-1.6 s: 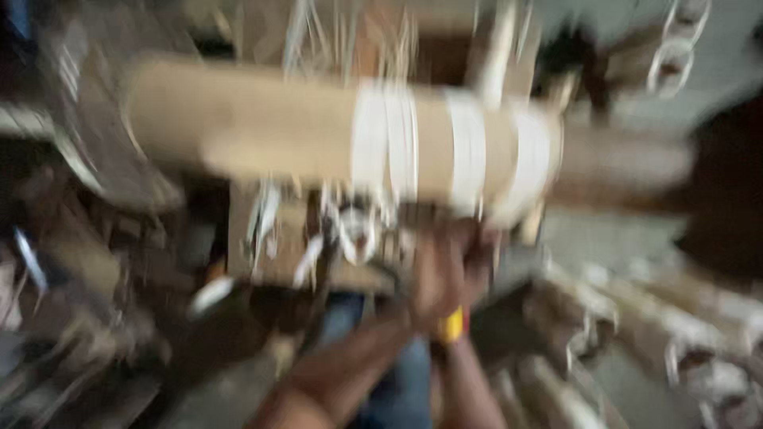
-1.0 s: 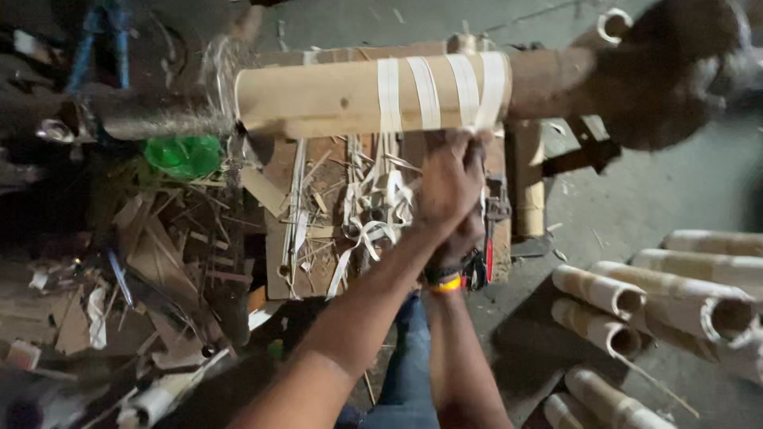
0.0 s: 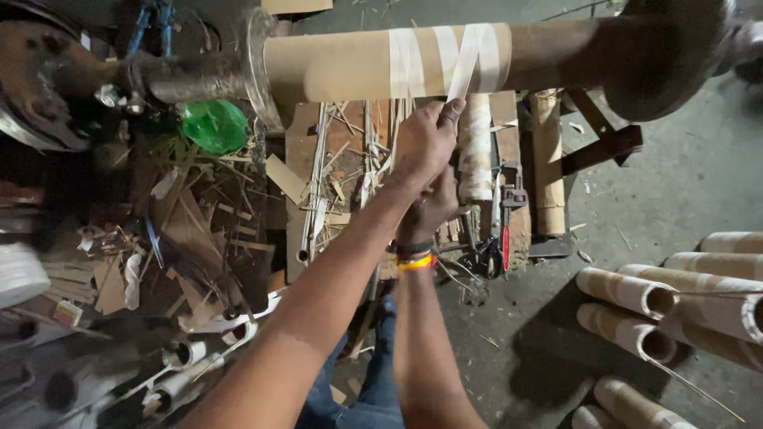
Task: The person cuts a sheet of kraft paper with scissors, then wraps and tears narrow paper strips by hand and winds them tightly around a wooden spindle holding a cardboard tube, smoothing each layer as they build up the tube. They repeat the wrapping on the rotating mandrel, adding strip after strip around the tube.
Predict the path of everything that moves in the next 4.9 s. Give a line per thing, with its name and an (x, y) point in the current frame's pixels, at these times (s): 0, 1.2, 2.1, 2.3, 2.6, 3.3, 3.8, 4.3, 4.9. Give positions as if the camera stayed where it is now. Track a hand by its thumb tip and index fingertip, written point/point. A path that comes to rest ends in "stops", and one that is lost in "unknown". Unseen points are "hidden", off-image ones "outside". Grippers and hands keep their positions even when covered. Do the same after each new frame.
long white wrapping strip: (459, 86) (404, 114) (316, 186) (321, 176) (366, 113) (347, 133) (343, 131) (344, 119) (349, 124)
left hand: (459, 103)/(452, 119) (384, 156)/(391, 146) unknown
right hand: (411, 167)/(429, 167) (329, 203)/(347, 197) (333, 203)/(348, 190) (326, 198)/(344, 182) (317, 206)/(335, 210) (304, 215)/(320, 212) (301, 225)/(315, 218) (310, 207)/(321, 196) (335, 207)/(349, 192)

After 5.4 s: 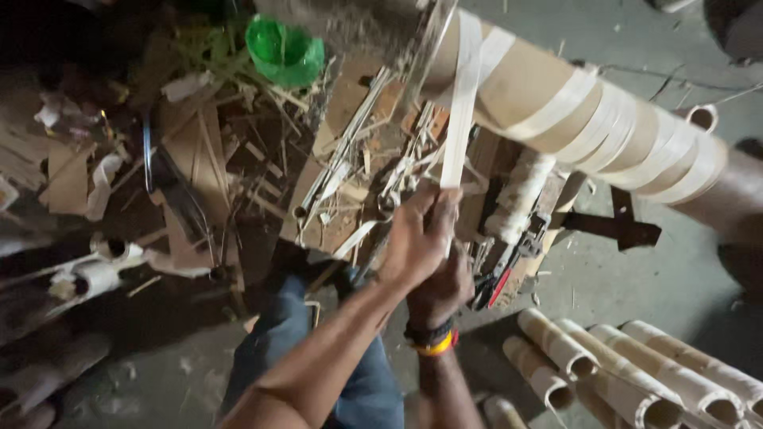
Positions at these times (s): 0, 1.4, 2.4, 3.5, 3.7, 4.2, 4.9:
long white wrapping strip: (455, 149) (527, 163) (517, 107) (479, 182) (490, 186) (555, 171) (633, 85)
left hand: (453, 201)/(458, 205) (513, 191)/(523, 186) (504, 158)/(496, 150) (434, 226)/(453, 229) (447, 241)/(468, 240) (483, 161)/(510, 163) (581, 92)/(585, 88)
right hand: (424, 248)/(449, 240) (462, 244)/(465, 233) (446, 188)/(444, 174) (459, 225)/(460, 220) (470, 220)/(473, 209) (583, 214)/(576, 203) (729, 44)/(697, 49)

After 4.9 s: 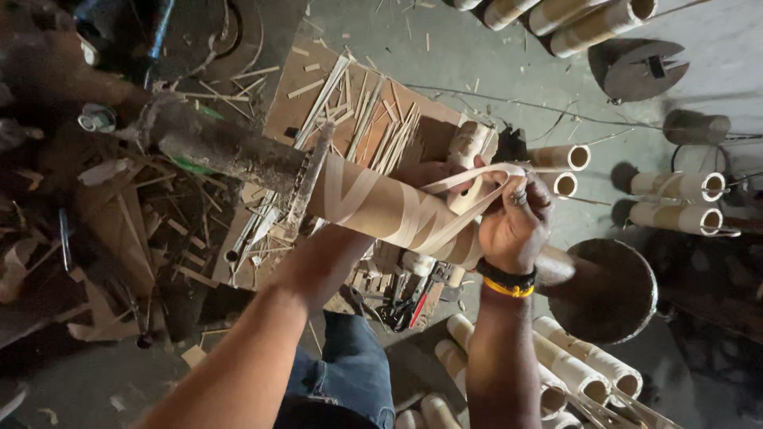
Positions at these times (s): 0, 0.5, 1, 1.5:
long white wrapping strip: (483, 181) (477, 183) (469, 187) (446, 186)
left hand: (458, 170)/(463, 164) (401, 239)/(402, 229) (457, 182)/(430, 199) (468, 151)/(456, 169)
right hand: (520, 182)/(504, 179) (514, 181)/(500, 186) (505, 166)/(487, 165) (493, 155)/(480, 148)

